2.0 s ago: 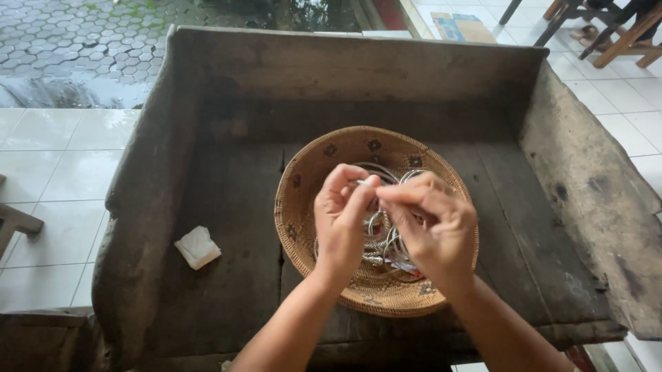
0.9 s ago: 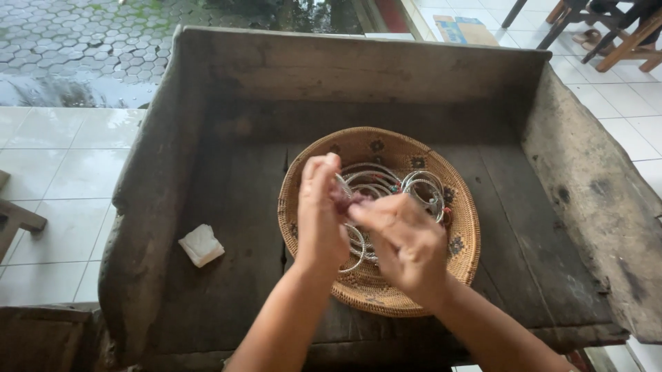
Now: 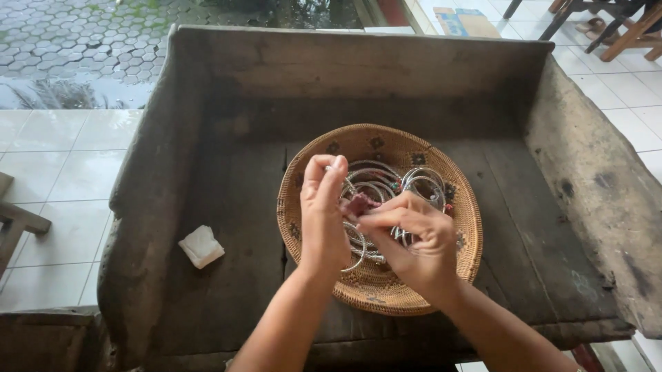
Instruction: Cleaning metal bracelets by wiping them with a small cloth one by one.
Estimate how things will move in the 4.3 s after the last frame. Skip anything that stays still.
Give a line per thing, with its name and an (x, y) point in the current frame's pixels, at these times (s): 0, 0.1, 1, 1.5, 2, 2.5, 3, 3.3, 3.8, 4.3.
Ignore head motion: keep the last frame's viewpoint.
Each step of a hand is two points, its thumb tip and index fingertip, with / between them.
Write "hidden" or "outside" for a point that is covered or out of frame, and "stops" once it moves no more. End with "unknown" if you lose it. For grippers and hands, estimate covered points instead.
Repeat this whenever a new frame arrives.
textured silver bracelet: (342, 188) (350, 182) (359, 184) (342, 187) (346, 188) (352, 188) (365, 185) (368, 186) (376, 201) (384, 188)
small pink cloth: (358, 206) (365, 195) (370, 202) (357, 197) (355, 194) (363, 196) (375, 184) (384, 186) (374, 183) (380, 162)
left hand: (343, 159)/(344, 170) (363, 167)/(363, 175) (339, 165)/(350, 146) (315, 155)/(335, 166) (325, 162)/(342, 172) (345, 157)/(348, 171) (371, 169)/(373, 172) (374, 175)/(377, 179) (360, 169)/(377, 171) (411, 213)/(381, 137)
right hand: (375, 213)/(372, 211) (376, 214)/(373, 211) (367, 209)/(377, 209) (365, 214)/(355, 217) (368, 219)/(355, 208) (371, 218)/(360, 214) (377, 206)/(373, 199) (385, 202)/(376, 198) (374, 200)/(372, 182) (391, 168)/(385, 156)

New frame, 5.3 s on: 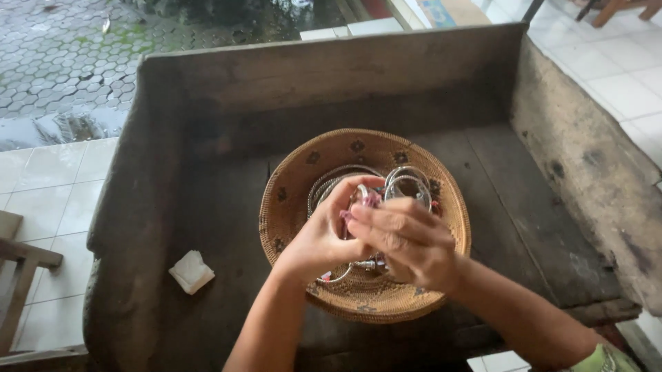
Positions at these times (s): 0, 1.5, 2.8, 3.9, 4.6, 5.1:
textured silver bracelet: (364, 205) (373, 222) (368, 208) (372, 225) (378, 224) (379, 220)
small pink cloth: (359, 210) (363, 208) (359, 214) (360, 213) (368, 198) (370, 194)
left hand: (382, 249)/(380, 183) (398, 259)/(391, 178) (386, 256)/(383, 178) (391, 266)/(390, 177) (398, 268)/(385, 170) (390, 248)/(387, 177)
right hand: (365, 245)/(351, 224) (374, 224)/(359, 207) (365, 251)/(350, 233) (359, 258)/(366, 212) (380, 201)/(364, 187) (375, 207)/(370, 196)

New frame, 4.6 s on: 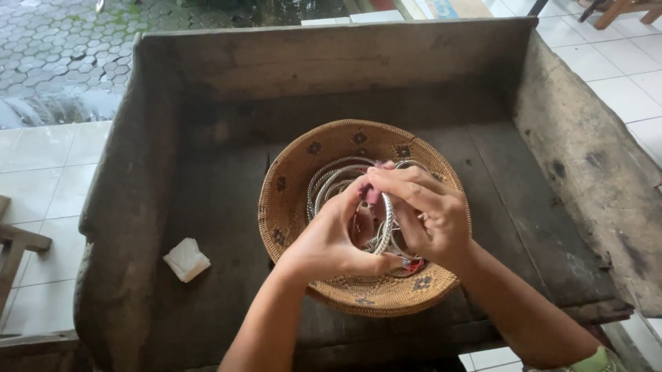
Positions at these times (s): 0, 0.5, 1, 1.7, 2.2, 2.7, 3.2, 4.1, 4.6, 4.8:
textured silver bracelet: (383, 218) (383, 214) (383, 213) (373, 199) (372, 198) (379, 202) (383, 208) (382, 214) (378, 198) (383, 216)
small pink cloth: (372, 191) (376, 187) (370, 197) (373, 207) (371, 208) (369, 212) (378, 190) (373, 197) (375, 211) (380, 199)
left hand: (402, 264)/(391, 164) (394, 243)/(392, 171) (389, 250)/(384, 172) (378, 244)/(381, 165) (377, 239)/(381, 169) (385, 249)/(387, 170) (391, 243)/(390, 163) (393, 259)/(383, 173) (386, 239)/(375, 164) (390, 262)/(385, 172)
right hand: (385, 195)/(369, 180) (380, 201)/(376, 189) (388, 226)/(394, 195) (383, 239)/(365, 230) (379, 241)/(359, 230) (381, 239)/(367, 219) (387, 201)/(382, 189) (397, 203)/(370, 193) (395, 191)/(377, 185) (395, 202)/(373, 197)

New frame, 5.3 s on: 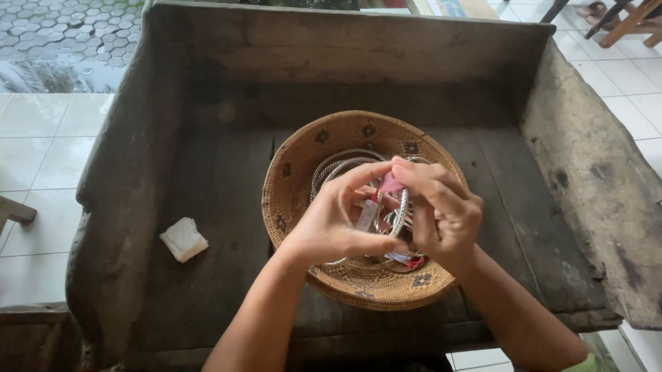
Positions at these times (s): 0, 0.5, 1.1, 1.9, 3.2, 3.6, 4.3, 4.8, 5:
textured silver bracelet: (397, 208) (396, 207) (388, 193) (395, 203) (390, 198) (393, 205) (387, 189) (370, 169) (376, 169)
small pink cloth: (390, 184) (390, 185) (386, 202) (389, 186) (391, 187) (394, 184) (390, 201) (379, 189) (401, 165)
left hand: (406, 253)/(405, 162) (401, 250)/(404, 159) (391, 241)/(393, 157) (400, 249)/(395, 152) (396, 247)/(391, 168) (405, 248)/(400, 168) (391, 237)/(389, 152) (384, 204)/(359, 128) (393, 200)/(359, 128)
right hand: (397, 194)/(396, 175) (392, 210)/(395, 187) (381, 242)/(376, 222) (397, 185)/(383, 179) (389, 237)/(380, 206) (399, 197)/(384, 181) (378, 227)/(369, 219) (379, 218)/(372, 207) (404, 184)/(399, 164)

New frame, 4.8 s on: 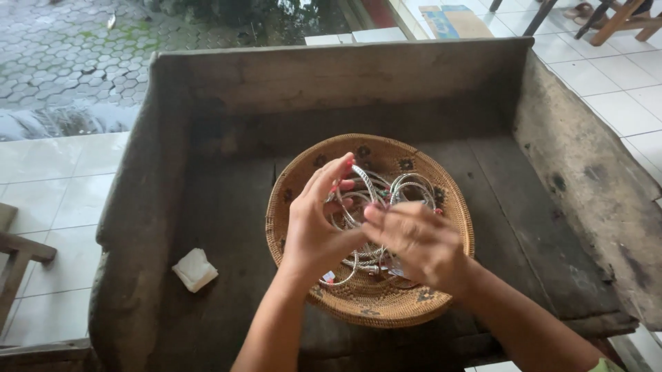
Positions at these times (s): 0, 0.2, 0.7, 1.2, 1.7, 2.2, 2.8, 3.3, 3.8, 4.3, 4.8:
textured silver bracelet: (363, 191) (369, 191) (378, 204) (384, 191) (395, 188) (392, 187) (389, 190) (388, 187) (389, 182) (389, 183) (384, 189)
small pink cloth: (373, 210) (391, 186) (399, 193) (392, 181) (385, 190) (389, 183) (394, 174) (394, 175) (383, 181) (385, 187) (393, 191)
left hand: (379, 223)/(350, 155) (388, 219)/(349, 155) (377, 200)/(379, 184) (369, 204)/(387, 211) (383, 213)/(391, 223) (383, 211)/(387, 222) (386, 211)/(389, 217) (386, 210)/(393, 217) (381, 211)/(386, 221) (386, 213)/(390, 223) (388, 212)/(390, 218)
right hand: (376, 238)/(368, 228) (395, 204)/(389, 185) (392, 199)/(390, 189) (399, 184)/(395, 176) (395, 206)/(375, 199) (395, 207)/(370, 202) (413, 171)/(383, 155) (420, 173)/(386, 158) (395, 198)/(362, 178) (392, 219)/(370, 197) (416, 197)/(378, 178)

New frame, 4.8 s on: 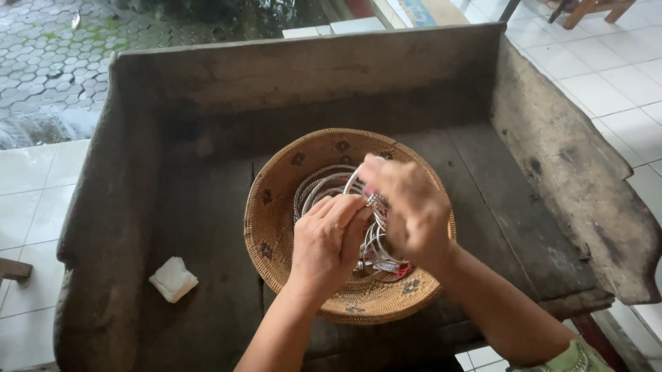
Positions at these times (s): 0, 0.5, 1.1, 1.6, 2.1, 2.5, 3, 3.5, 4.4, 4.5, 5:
textured silver bracelet: (362, 185) (372, 188) (368, 188) (349, 179) (359, 180) (360, 179) (363, 181) (400, 181) (341, 181) (347, 188) (369, 191)
small pink cloth: (370, 187) (375, 173) (363, 185) (361, 180) (380, 181) (380, 184) (384, 186) (417, 178) (353, 198) hidden hidden
left hand: (367, 208)/(371, 214) (372, 213)/(378, 218) (362, 210)/(370, 216) (326, 190)/(345, 210) (334, 187)/(345, 174) (365, 213)/(334, 154) (332, 286)/(352, 307) outside/(382, 301) (326, 182)/(347, 153) (341, 194)/(357, 158) (349, 184)/(390, 171)
right hand: (394, 192)/(355, 175) (405, 188)/(375, 165) (387, 191)/(361, 172) (377, 186)/(358, 169) (389, 173)/(376, 163) (387, 171)/(370, 165) (389, 176)/(379, 170) (435, 167)/(419, 156) (359, 208)/(350, 198) (351, 214)/(351, 203) (371, 188)/(371, 191)

